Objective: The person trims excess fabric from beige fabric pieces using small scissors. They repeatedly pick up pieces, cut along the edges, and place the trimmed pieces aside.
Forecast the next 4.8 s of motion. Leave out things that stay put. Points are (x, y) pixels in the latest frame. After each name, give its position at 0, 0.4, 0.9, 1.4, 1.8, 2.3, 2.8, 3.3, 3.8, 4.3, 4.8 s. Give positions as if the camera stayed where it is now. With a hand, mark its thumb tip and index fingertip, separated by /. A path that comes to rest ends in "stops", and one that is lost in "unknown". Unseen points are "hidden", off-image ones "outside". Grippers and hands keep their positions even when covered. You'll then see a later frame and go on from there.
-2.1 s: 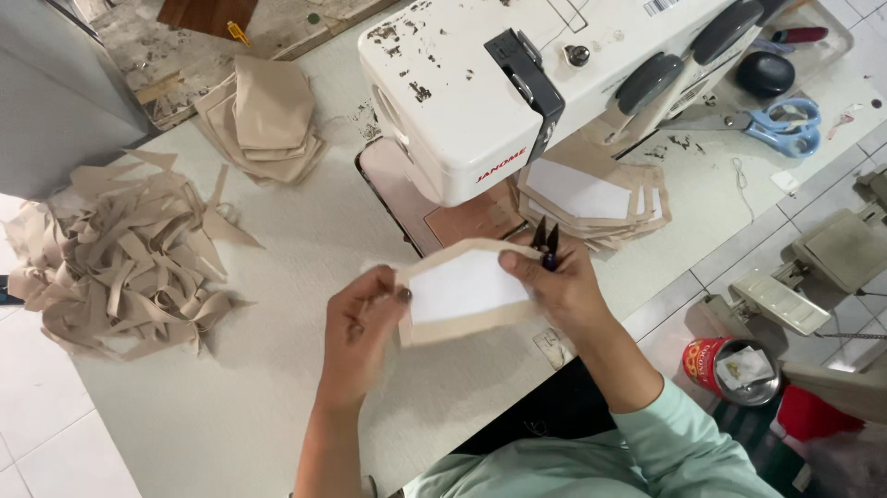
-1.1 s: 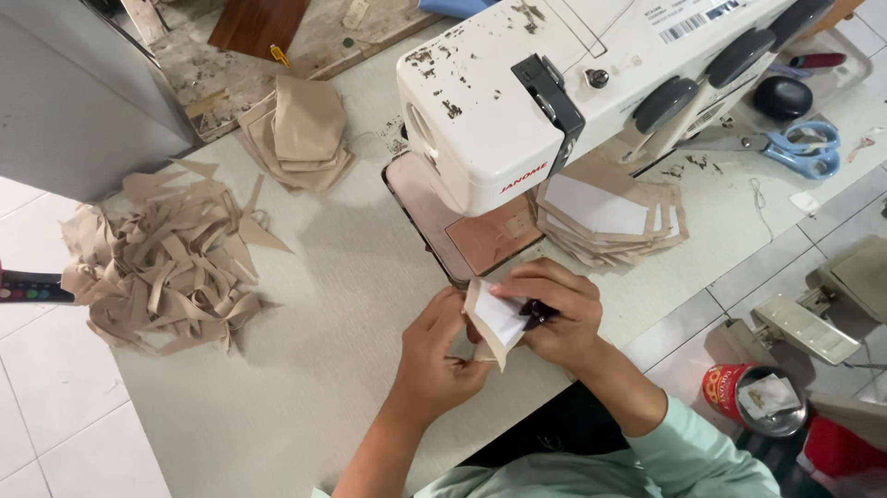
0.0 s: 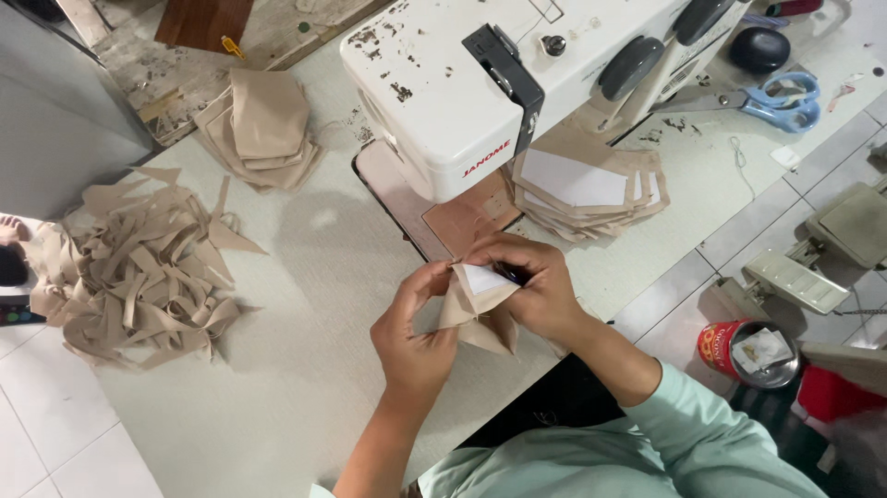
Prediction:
beige fabric piece with white interfacing: (480, 302) (472, 305) (502, 321) (475, 321) (475, 315) (472, 315) (465, 295) (463, 300) (470, 304) (474, 310) (467, 303)
small black thread snips: (511, 273) (508, 284) (522, 260) (503, 285) (495, 275) (496, 276) (501, 255) (507, 275) (508, 260) (508, 265) (513, 258)
left hand: (463, 293)/(446, 265) (443, 293)/(450, 281) (471, 315)/(477, 334) (440, 291)/(445, 294) (449, 283)/(445, 290) (440, 279)/(442, 285) (451, 280)/(456, 275) (437, 276)/(449, 275) (466, 289)/(465, 287) (470, 299)/(468, 297) (458, 289)/(450, 295)
right hand: (475, 281)/(469, 267) (466, 296)/(466, 286) (501, 282)/(506, 303) (467, 312)/(473, 311) (470, 305)/(457, 295) (469, 309)/(458, 305) (474, 285)/(481, 285) (471, 317)/(473, 311) (468, 296)/(465, 286) (457, 298)/(463, 289) (465, 278)/(477, 275)

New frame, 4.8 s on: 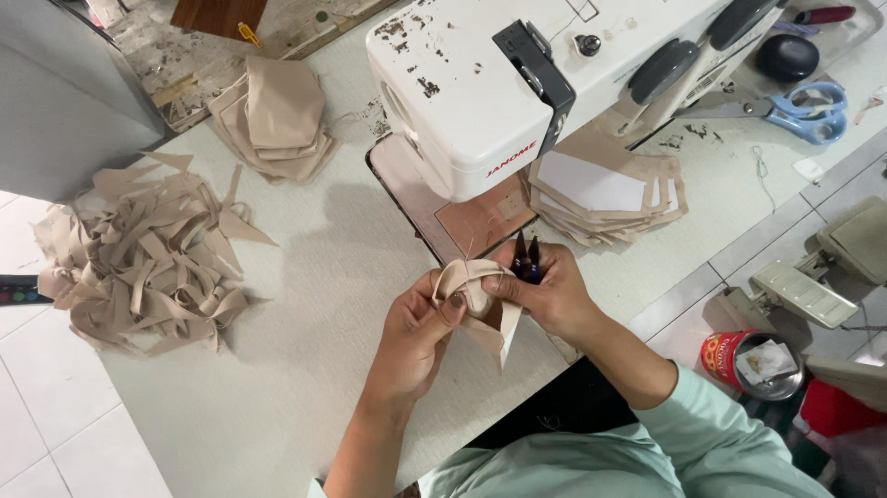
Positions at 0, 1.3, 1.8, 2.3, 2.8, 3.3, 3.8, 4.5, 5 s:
beige fabric piece with white interfacing: (480, 304) (485, 294) (450, 303) (462, 310) (470, 307) (451, 312) (469, 316) (481, 319) (484, 323)
small black thread snips: (527, 260) (544, 286) (524, 304) (527, 318) (520, 309) (508, 311) (516, 309) (527, 267) (531, 281)
left hand: (471, 290)/(462, 296) (465, 299)/(459, 303) (429, 294)/(375, 282) (487, 300)/(427, 283) (489, 328)/(437, 280) (452, 290)/(444, 272) (465, 290)/(463, 282) (473, 305)/(488, 307) (487, 332)/(498, 334)
right hand: (477, 279)/(489, 276) (495, 294)/(506, 278) (481, 334)/(494, 282) (464, 341)/(475, 273) (458, 344)/(464, 265) (456, 369)/(483, 259) (491, 281)/(474, 271) (493, 289)/(491, 278) (503, 273)/(493, 275)

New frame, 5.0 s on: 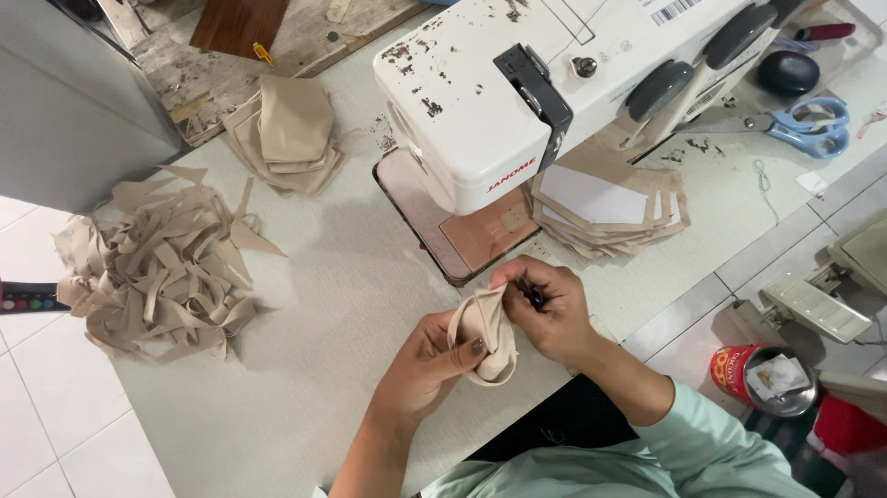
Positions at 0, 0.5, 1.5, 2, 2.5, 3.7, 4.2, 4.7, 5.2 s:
beige fabric piece with white interfacing: (485, 335) (459, 306) (473, 293) (471, 305) (467, 311) (462, 306) (479, 341) (501, 315) (448, 289)
small black thread snips: (531, 293) (513, 285) (530, 271) (520, 272) (503, 293) (506, 283) (522, 282) (543, 267) (524, 251)
left hand: (487, 344)/(498, 346) (446, 293)/(453, 282) (466, 321)/(464, 266) (494, 334)/(499, 301) (472, 321)/(467, 287) (481, 324)/(468, 286) (447, 309)/(470, 298) (445, 300)/(453, 265) (407, 279)/(416, 251)
right hand: (504, 286)/(494, 287) (479, 308)/(483, 301) (525, 279)/(506, 282) (496, 288)/(495, 289) (478, 318)/(491, 324) (478, 302)/(479, 306) (520, 306)/(485, 289) (502, 297)/(506, 297) (524, 252)/(503, 243)

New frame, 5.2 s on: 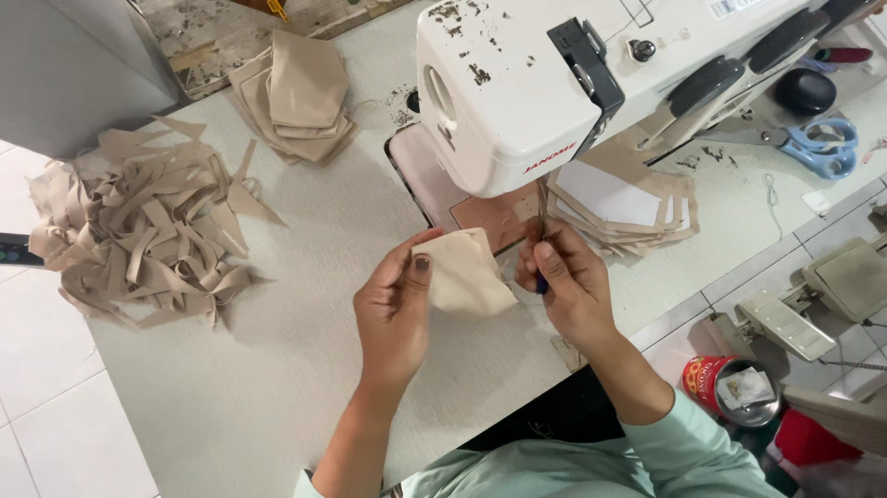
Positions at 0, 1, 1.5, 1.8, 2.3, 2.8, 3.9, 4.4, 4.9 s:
beige fabric piece with white interfacing: (463, 273) (457, 293) (474, 302) (475, 310) (473, 337) (476, 324) (478, 334) (485, 340) (486, 346)
small black thread snips: (542, 241) (496, 289) (516, 302) (519, 304) (517, 319) (524, 308) (527, 312) stops
left hand: (423, 257)/(432, 231) (431, 255)/(445, 237) (472, 280)/(468, 261) (474, 282)/(473, 267) (492, 302)/(494, 283) (481, 290)/(481, 280) (484, 294)/(482, 289) (479, 292)/(490, 298) (479, 303)/(486, 304)
right hand: (543, 242)/(520, 231) (487, 285)/(483, 282) (501, 288)/(505, 281) (505, 299)/(507, 250) (492, 309)/(483, 260) (501, 304)/(495, 265) (501, 303)/(494, 265) (504, 309)/(499, 271) (506, 312)/(503, 282)

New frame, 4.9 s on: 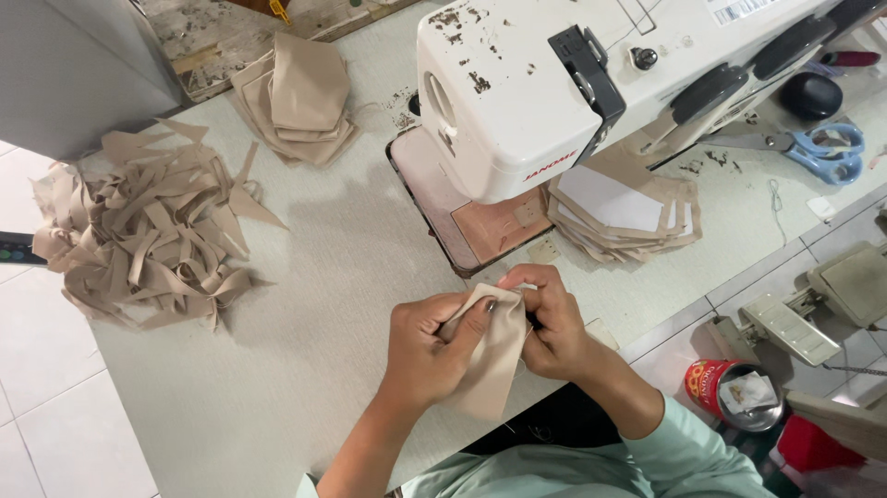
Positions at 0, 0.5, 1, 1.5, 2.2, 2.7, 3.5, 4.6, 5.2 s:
beige fabric piece with white interfacing: (488, 349) (478, 328) (460, 307) (460, 277) (497, 274) (494, 280) (515, 280) (520, 297) (519, 293)
small black thread snips: (532, 320) (526, 309) (506, 326) (509, 302) (509, 314) (509, 322) (519, 324) (523, 337) (527, 333)
left hand: (482, 306)/(489, 306) (462, 284)/(475, 303) (443, 294)/(453, 248) (434, 263)/(441, 245) (472, 288)/(461, 251) (470, 282)/(460, 258) (472, 292)/(490, 281) (496, 302)/(509, 290) (486, 300)/(503, 278)
right hand: (508, 315)/(505, 285) (496, 310)/(503, 266) (478, 337)/(476, 296) (487, 298)/(493, 289) (509, 301)/(481, 298) (483, 303)/(510, 330) (486, 296)/(497, 312) (501, 303)/(495, 309) (500, 308)/(494, 305)

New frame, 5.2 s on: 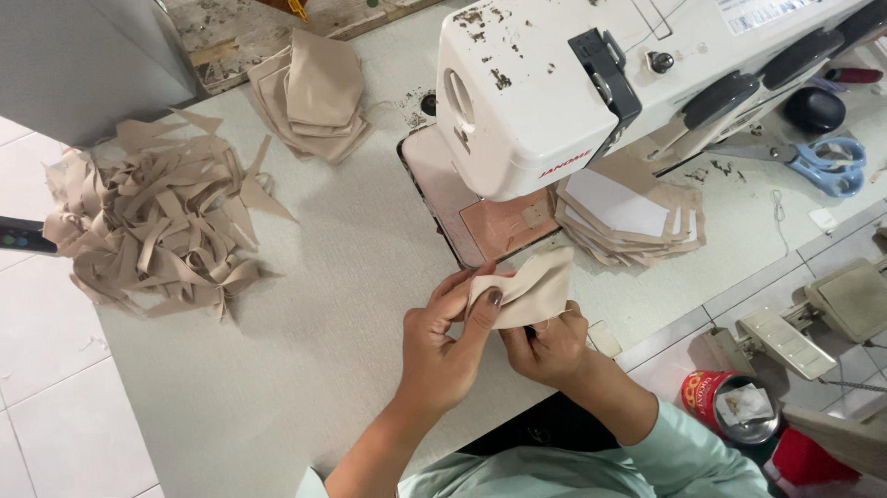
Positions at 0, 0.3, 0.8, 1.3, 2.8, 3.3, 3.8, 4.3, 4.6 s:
beige fabric piece with white interfacing: (525, 293) (529, 297) (526, 299) (531, 302) (525, 299) (533, 305) (451, 270) (478, 306) (513, 300)
small black thread snips: (531, 333) (533, 335) (529, 341) (532, 343) (534, 340) (537, 345) (473, 319) (548, 314) (587, 280)
left hand: (494, 298)/(511, 276) (500, 308)/(504, 320) (494, 301)/(509, 297) (506, 308)/(524, 300) (482, 292)/(514, 286) (498, 308)/(532, 295) (370, 266)/(389, 245) (437, 279)/(451, 262) (483, 326)/(491, 302)
right hand: (505, 308)/(499, 305) (503, 314)/(502, 306) (504, 321)/(504, 305) (511, 321)/(502, 305) (506, 325)/(493, 311) (517, 324)/(505, 313) (471, 322)/(494, 337) (516, 344)/(510, 276) (558, 255)/(552, 256)

